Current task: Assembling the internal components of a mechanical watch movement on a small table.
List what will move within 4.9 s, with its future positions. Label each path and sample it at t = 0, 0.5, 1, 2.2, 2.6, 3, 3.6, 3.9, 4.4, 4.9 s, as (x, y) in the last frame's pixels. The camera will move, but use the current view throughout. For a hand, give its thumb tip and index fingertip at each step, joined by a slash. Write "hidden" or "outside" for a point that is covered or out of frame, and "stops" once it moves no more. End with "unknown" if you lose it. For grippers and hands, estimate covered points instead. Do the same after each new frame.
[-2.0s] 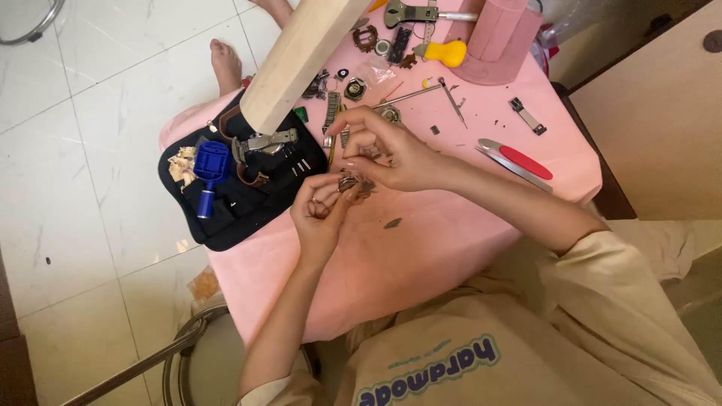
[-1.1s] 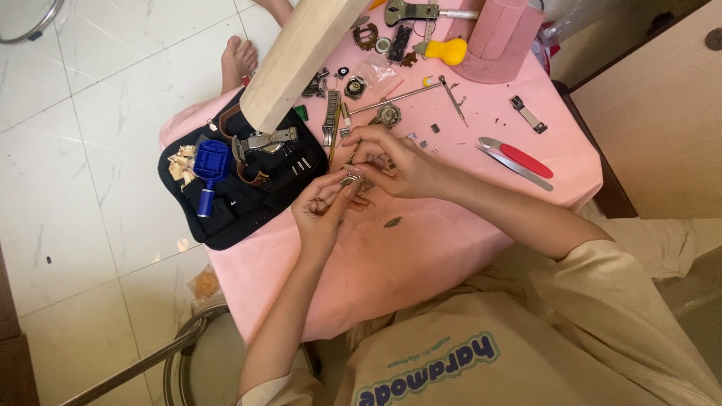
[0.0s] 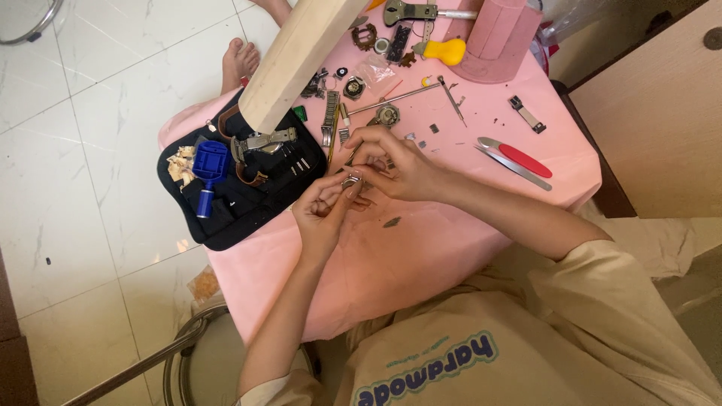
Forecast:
small silver watch case: (350, 182) (350, 185) (341, 181) hidden hidden (338, 197) (336, 198) (335, 200) hidden hidden
right hand: (354, 169)/(348, 145) (354, 172)/(352, 146) (356, 158)/(358, 115) (343, 174)/(354, 134) (344, 181)/(356, 132) (343, 181)/(354, 126) (346, 182)/(354, 124) (345, 185)/(349, 124) stops

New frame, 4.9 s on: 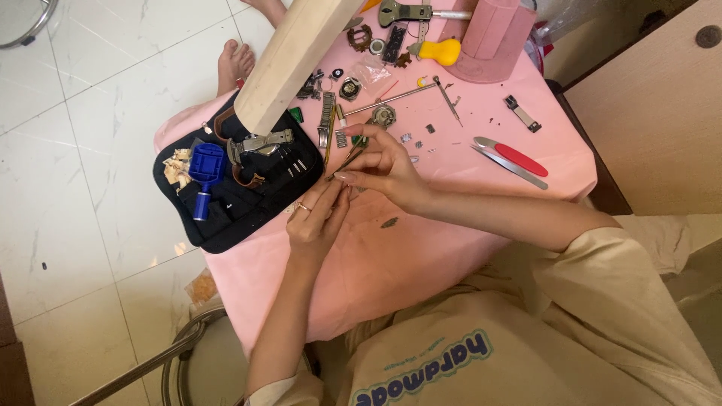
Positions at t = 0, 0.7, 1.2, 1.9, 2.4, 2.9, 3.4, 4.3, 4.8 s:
small silver watch case: hidden hidden (331, 194) (341, 213) (343, 217) (338, 221) (329, 222) hidden hidden
left hand: (343, 188)/(342, 181) (346, 188)/(344, 182) (343, 187)/(333, 167) (343, 185)/(351, 176) (342, 188)/(349, 176) (341, 188)/(349, 177) (336, 188)/(346, 176) (341, 192)/(343, 186) (343, 194)/(344, 187)
right hand: (343, 180)/(345, 129) (344, 184)/(346, 134) (352, 163)/(352, 127) (351, 164)/(357, 131) (346, 169)/(354, 142) (341, 173)/(342, 168) (342, 174)/(342, 174) (349, 199)/(337, 184) (353, 194)/(338, 185)

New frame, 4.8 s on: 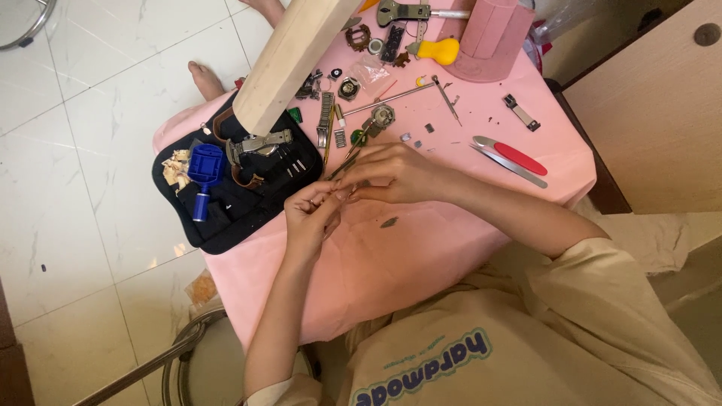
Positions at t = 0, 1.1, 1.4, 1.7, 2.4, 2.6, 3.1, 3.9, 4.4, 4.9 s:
right hand: (352, 195)/(336, 185) (353, 197)/(340, 190) (351, 193)/(338, 186) (349, 184)/(341, 179) (352, 180)/(344, 177) (354, 180)/(346, 176) (351, 178)/(342, 172) (345, 182)/(348, 173) (345, 186)/(341, 179) (346, 186)/(344, 181)

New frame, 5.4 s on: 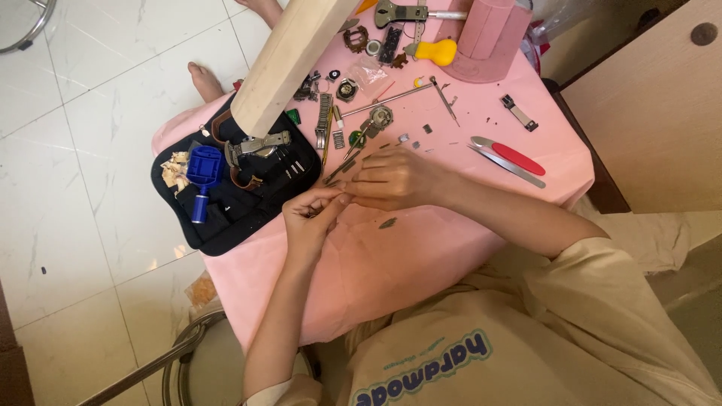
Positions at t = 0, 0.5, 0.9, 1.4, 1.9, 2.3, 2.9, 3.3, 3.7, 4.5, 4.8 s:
small silver watch case: hidden hidden hidden hidden hidden hidden hidden hidden (330, 213) (331, 193) (339, 193)
left hand: (347, 197)/(343, 192) (347, 197)/(344, 194) (343, 197)/(341, 192) (338, 194)/(340, 192) (334, 197)/(339, 193) (328, 192)/(341, 184) (327, 187)/(340, 188) (328, 187)/(340, 189) (323, 215)/(328, 179) (340, 195)/(323, 168) (343, 199)/(306, 157)
right hand: (352, 189)/(349, 185) (353, 193)/(351, 190) (347, 191)/(343, 185) (349, 189)/(347, 188) (354, 185)/(346, 187) (352, 181)/(347, 181) (349, 180)/(343, 177) (349, 182)/(344, 184) (354, 171)/(348, 171) (347, 175)/(343, 175) (340, 177)/(342, 175)

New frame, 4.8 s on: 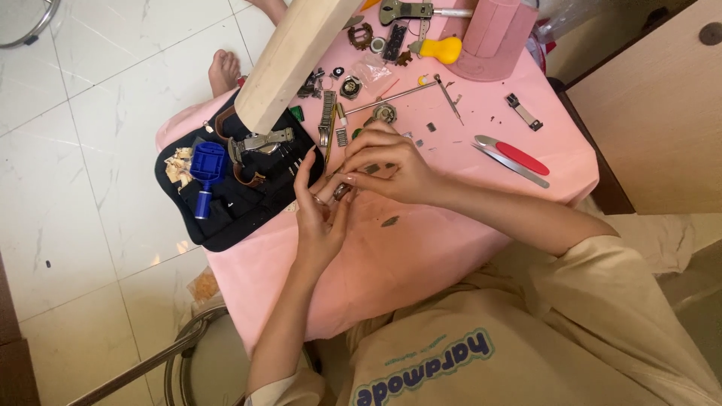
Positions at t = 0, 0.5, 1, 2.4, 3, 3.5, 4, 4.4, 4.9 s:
small silver watch case: (342, 191) (337, 200) (333, 206) (335, 205) (336, 203) (337, 203) (337, 204) (333, 201) (335, 198)
left hand: (346, 196)/(308, 154) (352, 199)/(308, 150) (352, 200)/(317, 148) (355, 201)/(319, 148) (355, 200)/(318, 148) (356, 200)/(320, 146) (354, 201)/(320, 150) (355, 199)/(317, 149) (349, 198)/(308, 151)
right hand: (343, 175)/(345, 172) (339, 193)/(340, 189) (337, 199)/(338, 197) (338, 200)/(339, 198) (338, 197)/(339, 195) (340, 197)/(340, 196) (339, 199)/(339, 198) (338, 195)/(332, 194) (337, 193)/(327, 187)

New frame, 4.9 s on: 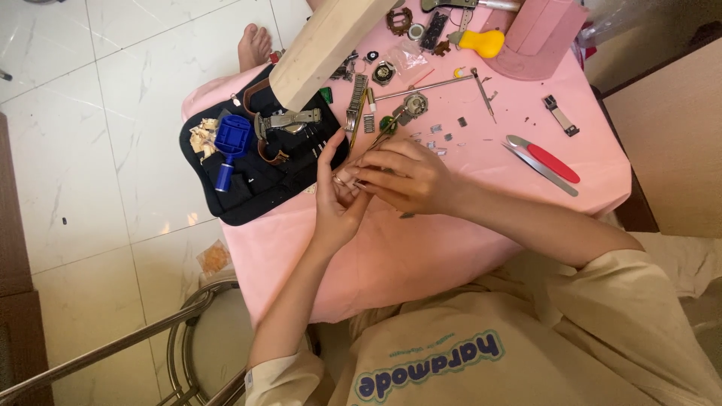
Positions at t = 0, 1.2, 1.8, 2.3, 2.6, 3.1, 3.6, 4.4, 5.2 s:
left hand: (370, 186)/(333, 134) (361, 174)/(360, 140) (363, 175)/(364, 140) (364, 175)/(364, 139) (365, 175)/(364, 138) (364, 180)/(368, 141) stops
right hand: (363, 179)/(353, 171) (365, 178)/(367, 173) stops

